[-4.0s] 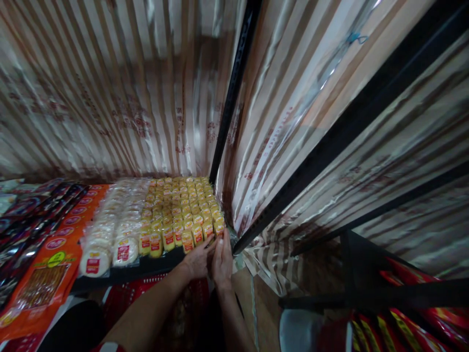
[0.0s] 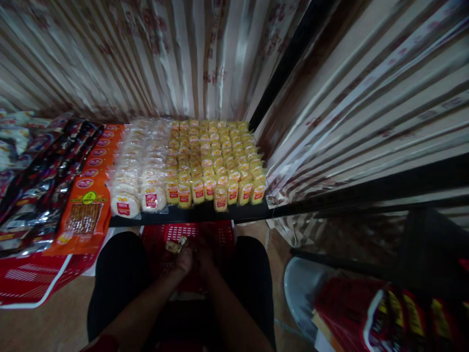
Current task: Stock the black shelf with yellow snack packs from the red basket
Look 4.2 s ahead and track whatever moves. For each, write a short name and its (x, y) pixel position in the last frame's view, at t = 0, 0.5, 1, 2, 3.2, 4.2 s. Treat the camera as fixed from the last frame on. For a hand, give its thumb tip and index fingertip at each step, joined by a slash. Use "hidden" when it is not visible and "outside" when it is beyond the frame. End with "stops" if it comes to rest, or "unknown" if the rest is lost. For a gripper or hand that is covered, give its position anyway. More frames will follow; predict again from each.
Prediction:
yellow snack pack with red label: (174, 246) (184, 251) (177, 262) (201, 204) (209, 200) (209, 199)
left hand: (194, 252)/(201, 245) (186, 255)/(188, 249) (166, 264)/(166, 262) (197, 209)/(196, 193) (204, 198)/(205, 187) (206, 203)/(207, 190)

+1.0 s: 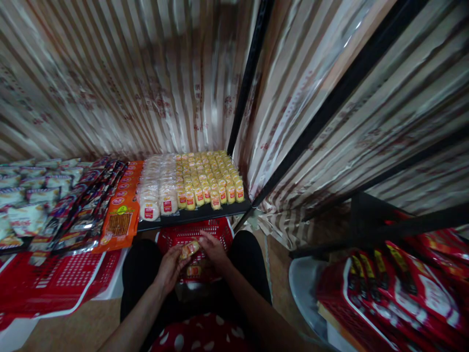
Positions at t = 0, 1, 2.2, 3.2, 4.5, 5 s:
yellow snack pack with red label: (190, 250) (202, 204) (207, 201) stops
left hand: (182, 249)/(183, 247) (200, 205)/(198, 196) (204, 199)/(204, 192) (206, 203)/(205, 194) (191, 250)/(192, 251) (196, 253)/(196, 253)
right hand: (201, 239)/(199, 233) (213, 221)/(209, 209) (220, 220)/(212, 208) (219, 220)/(213, 205) unknown

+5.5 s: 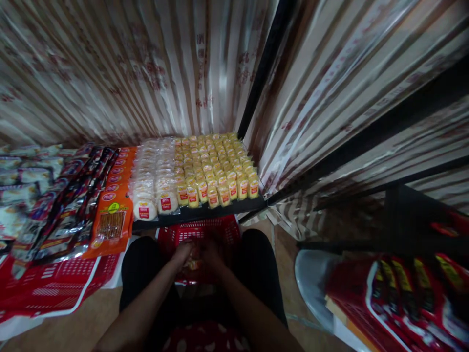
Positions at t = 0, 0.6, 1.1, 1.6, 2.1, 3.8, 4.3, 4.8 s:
yellow snack pack with red label: (193, 260) (189, 252) (195, 225) (197, 200) (203, 201) stops
left hand: (194, 245)/(197, 245) (192, 242)/(192, 247) (195, 235)/(194, 231) (195, 207)/(195, 200) (200, 204)/(199, 191) unknown
right hand: (200, 250)/(194, 248) (193, 260)/(193, 249) (200, 239)/(202, 227) (208, 223)/(202, 210) (217, 218)/(212, 200) (198, 265)/(193, 265) unknown

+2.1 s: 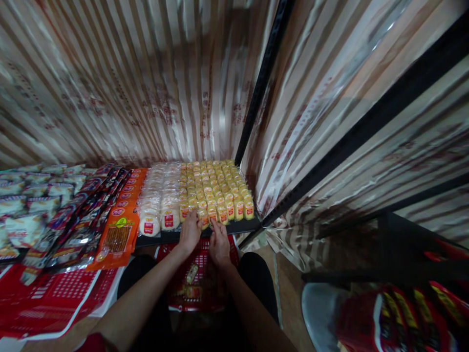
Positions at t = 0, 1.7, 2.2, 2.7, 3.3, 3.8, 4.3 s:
yellow snack pack with red label: hidden (192, 272) hidden hidden (239, 232) (245, 220) (244, 221)
right hand: (215, 236)/(211, 218) (194, 291)/(189, 290) unknown

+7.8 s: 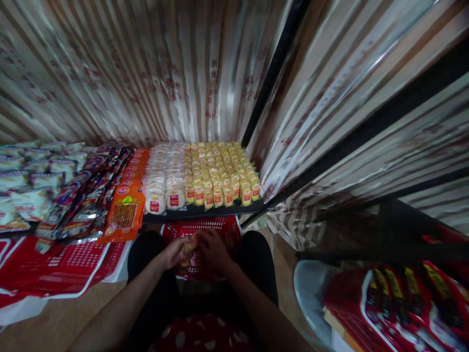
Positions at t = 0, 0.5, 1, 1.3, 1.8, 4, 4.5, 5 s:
yellow snack pack with red label: (189, 247) (186, 245) (192, 214) (188, 199) stops
left hand: (194, 241)/(195, 244) (185, 246)/(185, 253) (191, 214)/(192, 211) (186, 200)/(187, 192) (187, 195)/(190, 189) unknown
right hand: (203, 242)/(195, 234) (197, 248)/(192, 238) (194, 229)/(194, 219) (193, 218)/(193, 207) (195, 219)/(191, 205) unknown

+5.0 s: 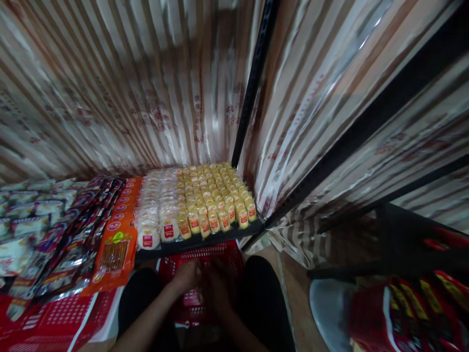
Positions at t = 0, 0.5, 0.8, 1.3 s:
yellow snack pack with red label: (199, 277) (193, 249) (192, 231) (194, 231)
left hand: (196, 276)/(201, 269) (192, 252)/(194, 242) (191, 233)/(192, 220) (192, 230)/(193, 217)
right hand: (204, 285)/(201, 272) (199, 263)/(196, 259) (198, 242)/(196, 234) (206, 237)/(204, 230)

